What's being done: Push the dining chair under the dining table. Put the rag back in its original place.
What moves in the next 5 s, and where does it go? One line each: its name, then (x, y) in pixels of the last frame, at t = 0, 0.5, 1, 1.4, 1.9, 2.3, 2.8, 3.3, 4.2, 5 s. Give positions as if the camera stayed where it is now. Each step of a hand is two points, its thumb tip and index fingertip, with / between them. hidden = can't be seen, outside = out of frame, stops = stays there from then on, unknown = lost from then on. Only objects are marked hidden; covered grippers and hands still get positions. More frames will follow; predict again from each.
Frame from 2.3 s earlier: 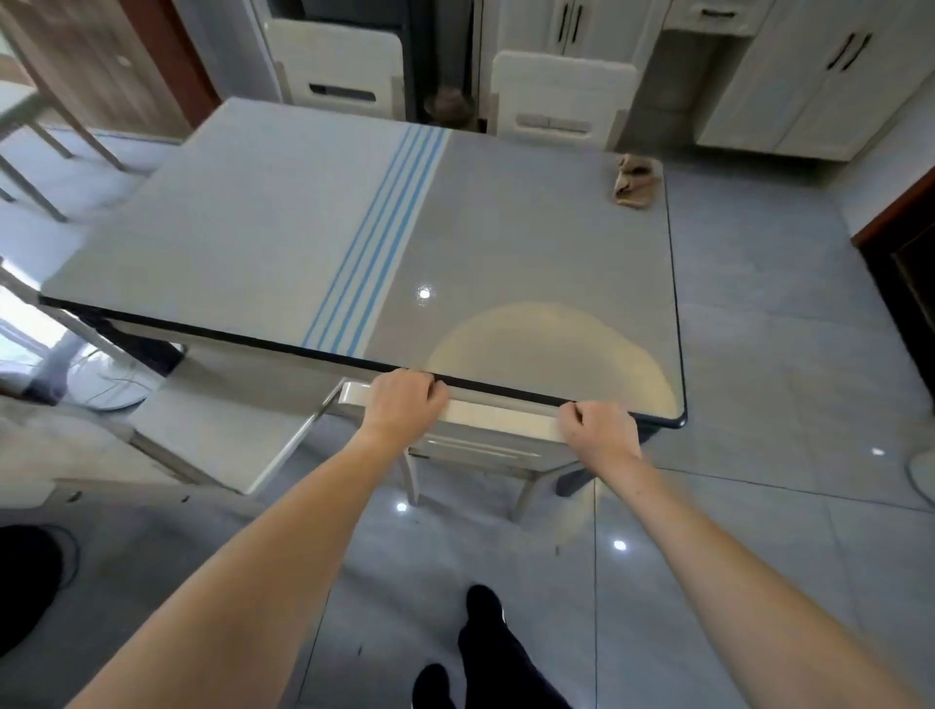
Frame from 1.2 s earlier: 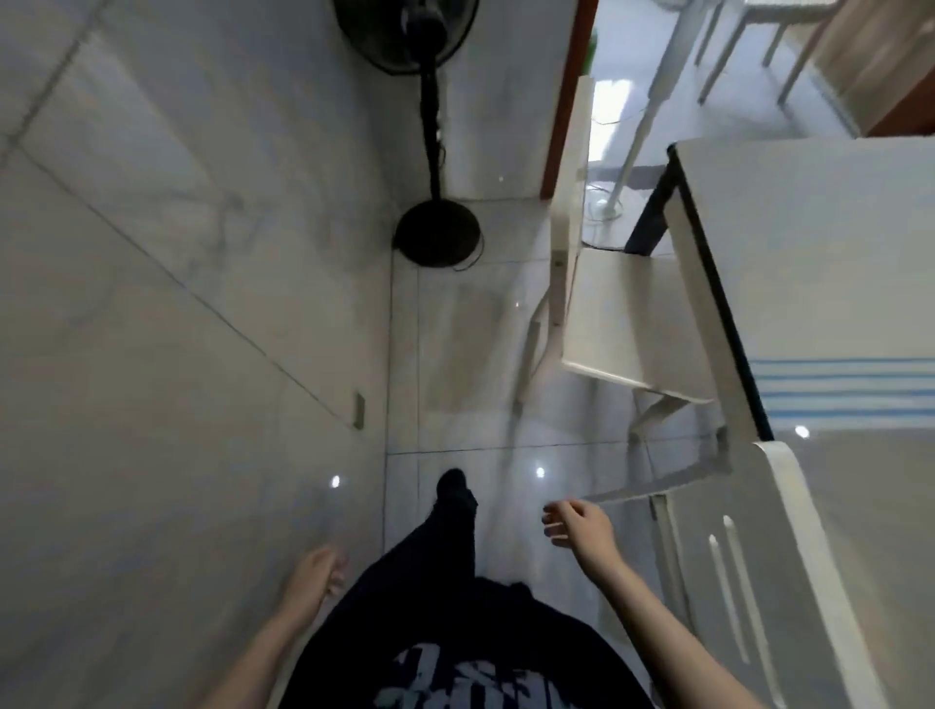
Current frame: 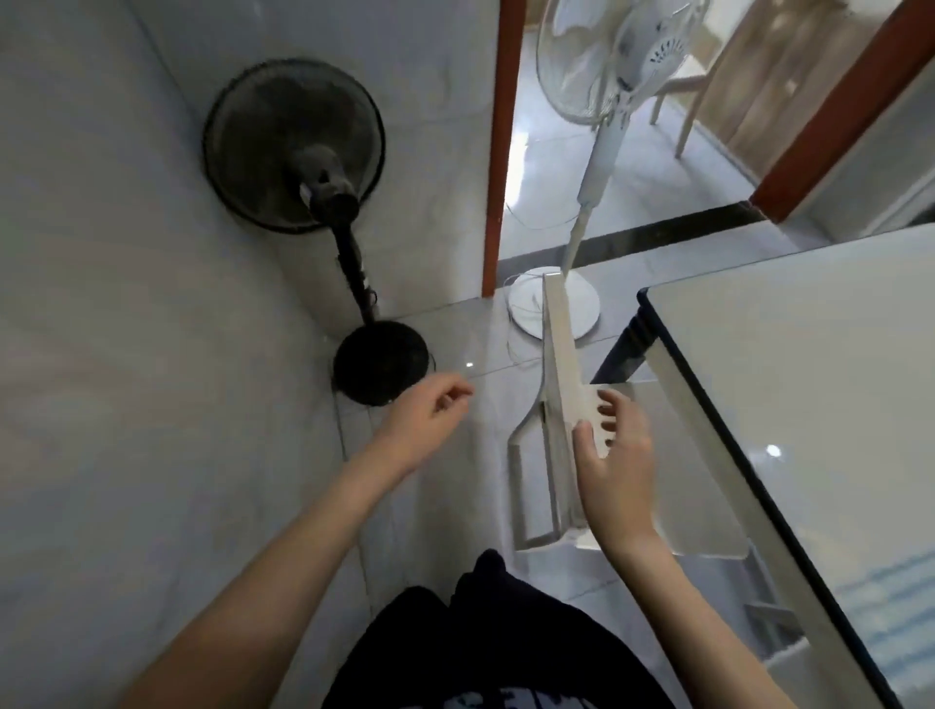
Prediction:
white dining chair: (581, 431) (582, 439) (591, 460) (598, 464) (642, 494) (648, 489) (648, 482) (651, 485) (642, 445) (642, 445)
left hand: (465, 405)/(471, 400) (570, 348)/(575, 336) (586, 321)/(572, 327) (604, 322)/(587, 326) (675, 370)/(652, 377) (707, 357)/(685, 361) (716, 352)/(692, 356) (714, 357)/(692, 363) (662, 536)/(653, 540) (677, 701)/(663, 690)
right hand: (584, 417)/(593, 394) (569, 413)/(576, 428) (595, 419)/(569, 454) (628, 418)/(609, 457) (748, 480)/(733, 521) (785, 464)/(767, 504) (792, 459)/(776, 498) (789, 462)/(769, 504) (498, 684)/(493, 661) outside

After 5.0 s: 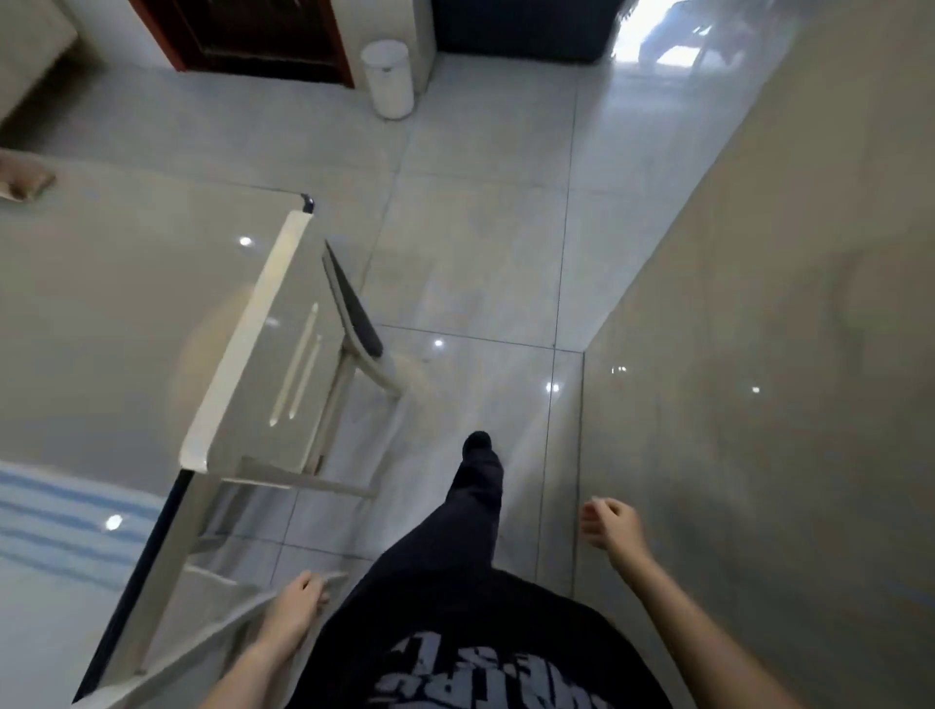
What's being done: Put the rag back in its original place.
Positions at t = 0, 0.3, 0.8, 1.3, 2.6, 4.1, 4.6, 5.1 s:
left hand: (323, 587)/(327, 606) (388, 400)/(390, 404) (415, 245)/(424, 250) (400, 184)/(411, 182) (295, 64)/(298, 59) (15, 32)/(10, 28) outside (58, 169)/(62, 190)
right hand: (592, 506)/(583, 517) (625, 440)/(616, 443) (604, 234)/(594, 243) (519, 101)/(515, 112) outside outside outside outside

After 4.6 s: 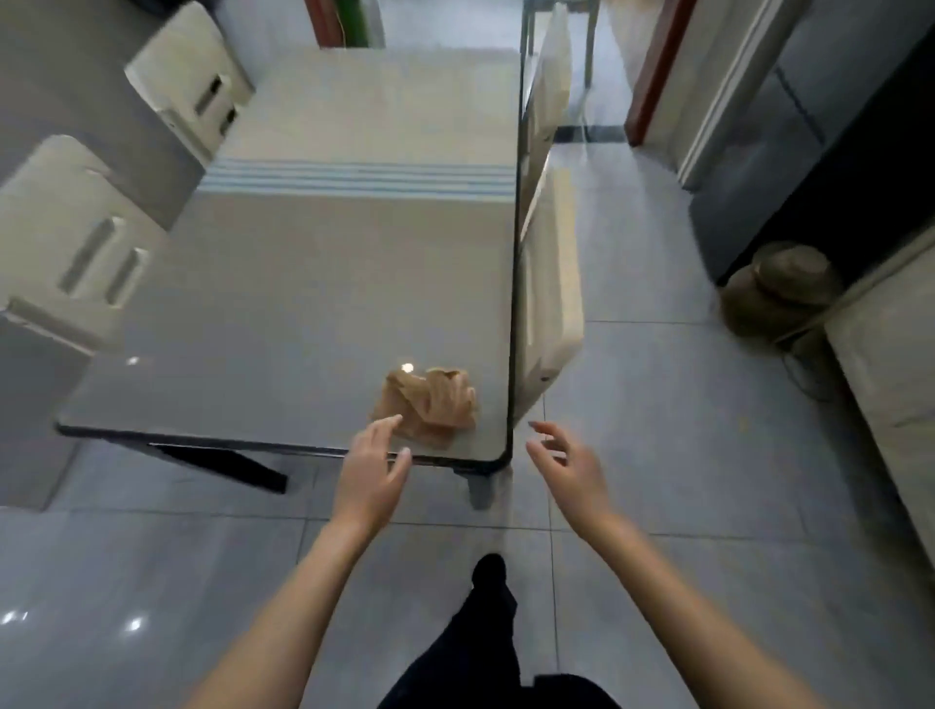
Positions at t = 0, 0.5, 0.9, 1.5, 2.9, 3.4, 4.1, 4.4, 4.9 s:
brown rag: (428, 402) (415, 406) (426, 410) (676, 581) outside outside outside outside outside
left hand: (406, 449)/(400, 423) (363, 427)/(351, 401) (358, 422)/(351, 399) (500, 518)/(509, 519) outside outside outside outside outside
right hand: (529, 440)/(527, 425) (428, 395)/(453, 362) (429, 404)/(438, 407) (668, 575)/(681, 570) outside outside outside outside unknown

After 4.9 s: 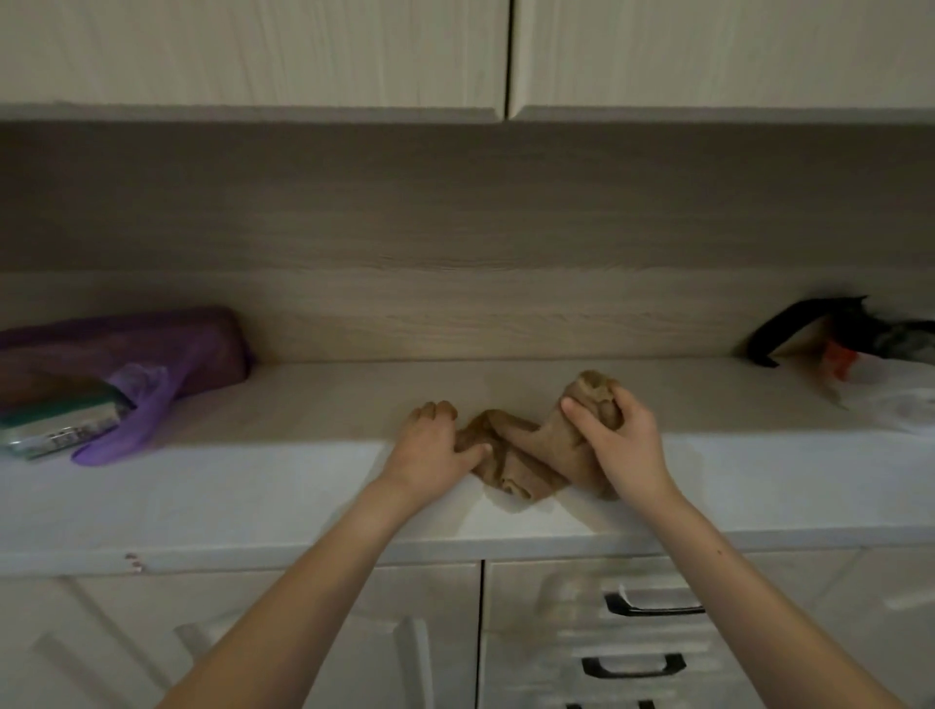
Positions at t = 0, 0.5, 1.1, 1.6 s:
brown rag: (541, 446) (521, 431) (513, 448) (491, 469)
left hand: (482, 444)/(458, 425) (434, 398)/(428, 389) (488, 462)/(490, 425) (477, 481)/(482, 436)
right hand: (565, 402)/(574, 399) (609, 388)/(623, 377) (529, 462)/(517, 428) (520, 481)/(496, 446)

